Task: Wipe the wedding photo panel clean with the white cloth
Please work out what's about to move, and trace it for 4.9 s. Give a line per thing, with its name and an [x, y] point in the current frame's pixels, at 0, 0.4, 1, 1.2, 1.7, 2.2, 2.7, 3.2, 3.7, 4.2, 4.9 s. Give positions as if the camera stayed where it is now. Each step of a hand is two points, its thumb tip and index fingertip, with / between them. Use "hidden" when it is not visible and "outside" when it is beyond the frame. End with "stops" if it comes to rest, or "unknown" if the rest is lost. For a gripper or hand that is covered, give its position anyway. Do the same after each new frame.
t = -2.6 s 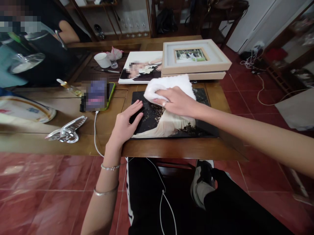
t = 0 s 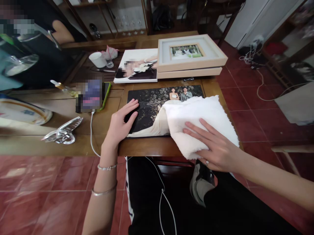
white cloth: [201, 125] [200, 132] [198, 81] [199, 88] [196, 127] [193, 81] [200, 117] [195, 111] [192, 85] [195, 130] [190, 81]
right hand: [198, 151]/[197, 157] [196, 159]/[199, 164] [193, 95]/[191, 96] [192, 104]/[188, 105] [192, 153]/[194, 157] [187, 97]/[182, 97] [196, 141]/[194, 145] [190, 133]/[185, 134] [183, 101]/[179, 100] [188, 158]/[192, 162] [182, 96]/[178, 97]

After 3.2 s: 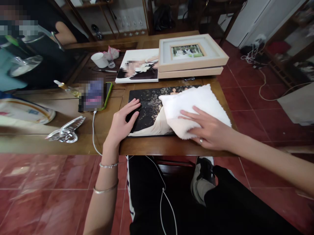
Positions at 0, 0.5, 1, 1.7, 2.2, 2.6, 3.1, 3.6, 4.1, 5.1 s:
white cloth: [195, 111] [193, 84] [196, 129] [191, 80] [190, 130] [184, 106] [186, 85] [183, 127] [181, 83] [176, 112]
right hand: [191, 133]/[186, 134] [184, 101]/[179, 100] [188, 157]/[193, 162] [183, 96]/[179, 97] [183, 157]/[182, 161] [178, 127]/[172, 126] [176, 102]/[171, 102] [174, 157]/[177, 155] [173, 102]/[169, 100] [169, 135]/[162, 132]

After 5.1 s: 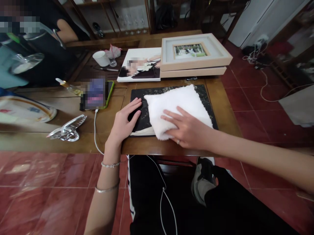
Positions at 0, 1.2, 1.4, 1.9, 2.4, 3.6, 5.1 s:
white cloth: [179, 112] [176, 124] [174, 107] [176, 82] [176, 125] [171, 112] [170, 112]
right hand: [171, 135]/[164, 132] [166, 149]/[165, 147] [167, 129]/[159, 126] [166, 97]/[162, 98] [162, 150]/[162, 148] [160, 138]/[153, 132] [159, 136]/[153, 133]

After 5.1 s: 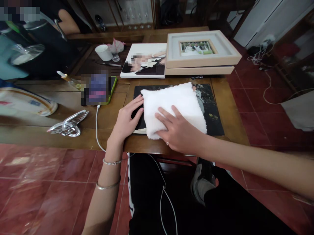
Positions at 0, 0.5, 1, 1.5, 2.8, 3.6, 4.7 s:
white cloth: [174, 110] [178, 103] [167, 100] [177, 123] [185, 79] [206, 121] [215, 110]
left hand: [145, 108]/[149, 100] [146, 108]/[149, 100] [137, 104]/[144, 94] [138, 105]/[144, 96] [145, 109]/[148, 101] stops
right hand: [162, 135]/[156, 131] [171, 127]/[162, 123] [160, 123]/[151, 119] [176, 148]/[172, 149] [177, 94]/[180, 98] [202, 144]/[197, 148] [207, 131]/[202, 135]

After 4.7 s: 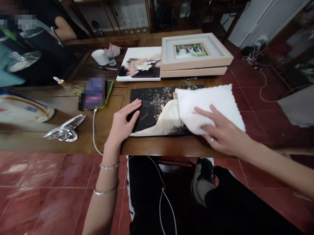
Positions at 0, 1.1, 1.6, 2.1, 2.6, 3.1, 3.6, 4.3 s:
white cloth: [210, 110] [204, 92] [205, 129] [200, 83] [201, 115] [196, 105] [197, 83] [189, 114]
right hand: [203, 131]/[199, 135] [198, 110]/[194, 112] [204, 155]/[210, 165] [194, 99]/[190, 100] [194, 140]/[191, 142] [191, 127]/[184, 127] [189, 99]/[184, 100] [184, 136]/[179, 137]

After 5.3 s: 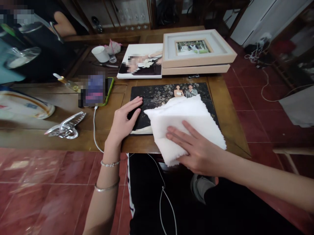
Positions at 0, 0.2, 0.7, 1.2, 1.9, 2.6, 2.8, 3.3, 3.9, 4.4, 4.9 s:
white cloth: [185, 127] [184, 120] [191, 78] [180, 123] [186, 78] [177, 130] [175, 123] [182, 78] [176, 127] [172, 82] [172, 97]
right hand: [176, 155]/[178, 156] [178, 145]/[177, 147] [183, 95]/[179, 96] [176, 149]/[168, 150] [176, 94]/[172, 95] [172, 159]/[165, 159] [171, 149]/[166, 149] [171, 94]/[168, 94] [164, 154]/[163, 152] [161, 100]/[156, 97] [163, 120]/[155, 115]

